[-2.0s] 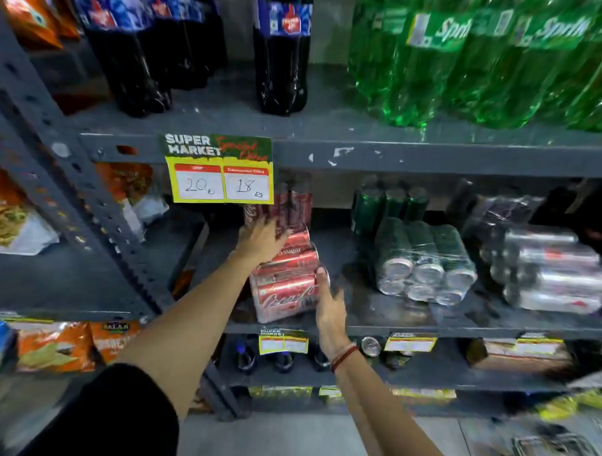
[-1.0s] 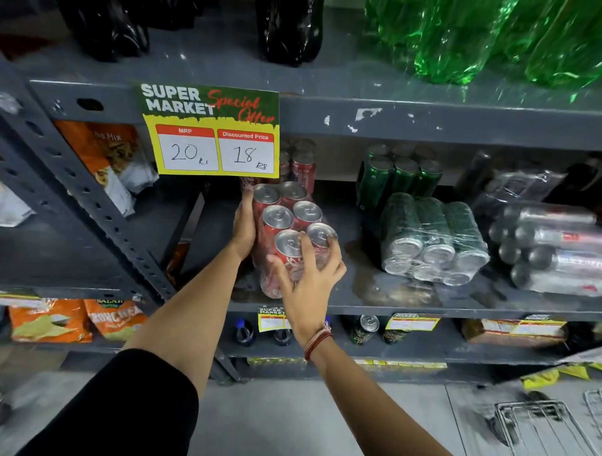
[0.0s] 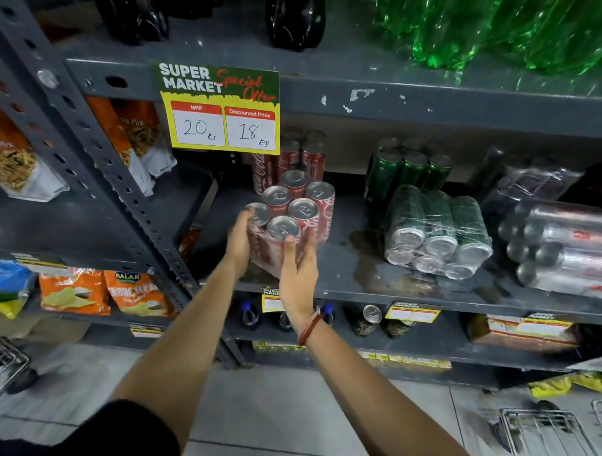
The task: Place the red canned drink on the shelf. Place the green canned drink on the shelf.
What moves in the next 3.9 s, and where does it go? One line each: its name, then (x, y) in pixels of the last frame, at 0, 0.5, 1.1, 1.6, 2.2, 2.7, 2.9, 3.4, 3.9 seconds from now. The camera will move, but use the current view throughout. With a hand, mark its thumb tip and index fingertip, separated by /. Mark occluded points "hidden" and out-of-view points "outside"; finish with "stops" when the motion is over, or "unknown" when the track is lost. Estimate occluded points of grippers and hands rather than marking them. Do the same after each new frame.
red Coca-Cola can six-pack: (290, 222) (284, 217) (275, 221) (249, 221) stops
green can six-pack: (435, 232) (435, 232) (435, 232) (441, 231) (432, 232) (426, 232) (424, 231) (433, 234) (422, 234)
left hand: (259, 206)/(271, 219) (270, 216)/(240, 226) (241, 206)/(255, 210) (351, 187)/(332, 174) (429, 212)/(412, 210) (414, 255)/(383, 224) (412, 260)/(379, 228) (437, 249)/(395, 242) (373, 224)/(375, 230)
right hand: (285, 237)/(302, 226) (307, 189)/(316, 193) (296, 209)/(312, 221) (449, 200)/(453, 201) (477, 227)/(457, 242) (453, 267)/(476, 230) (450, 268)/(473, 229) (499, 207)/(463, 214) (475, 224)/(468, 232)

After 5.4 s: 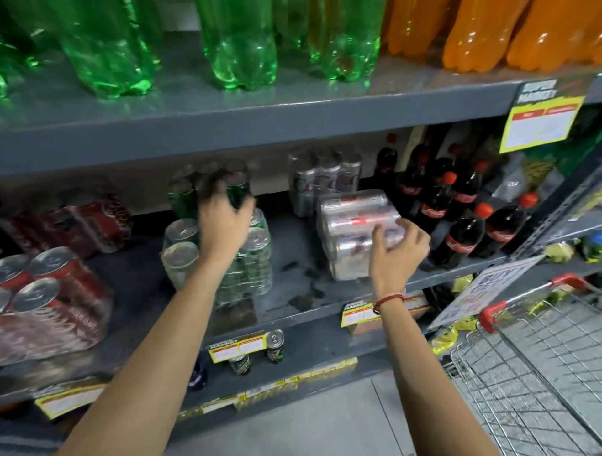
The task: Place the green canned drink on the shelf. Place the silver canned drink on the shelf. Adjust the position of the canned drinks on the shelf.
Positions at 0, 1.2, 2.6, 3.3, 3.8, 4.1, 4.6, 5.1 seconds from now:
green can six-pack: (218, 259) (218, 259) (218, 259) (218, 259) (218, 259) (218, 259) (224, 259) (227, 279)
silver Diet Coke can six-pack: (362, 233) (358, 230) (345, 228) (360, 247) (364, 248) (370, 247) stops
left hand: (247, 195)/(231, 184) (331, 187)/(337, 202) (351, 261)/(314, 237) (348, 299)/(316, 255) (348, 300)/(317, 255) (294, 290)/(277, 266) (214, 316)/(182, 280) (205, 337)/(171, 302)
right hand: (379, 225)/(394, 225) (353, 244)/(380, 222) (370, 236)/(377, 228) (381, 291)/(400, 251) (381, 291)/(402, 251) (371, 294)/(388, 286) (241, 293)/(274, 251) (255, 325)/(280, 278)

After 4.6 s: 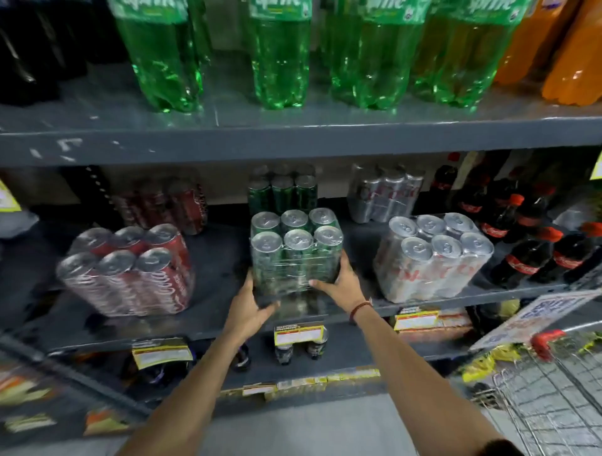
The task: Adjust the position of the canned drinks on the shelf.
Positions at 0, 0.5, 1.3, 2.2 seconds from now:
red Coca-Cola can six-pack: (130, 270) (130, 270) (130, 270) (165, 277)
green can six-pack: (295, 252) (298, 270) stops
left hand: (282, 301)/(255, 266) (274, 319)/(247, 284) (153, 316)/(143, 303) (114, 340)/(89, 308)
right hand: (308, 284)/(337, 250) (318, 315)/(342, 275) (274, 324)/(278, 317) (170, 330)/(187, 293)

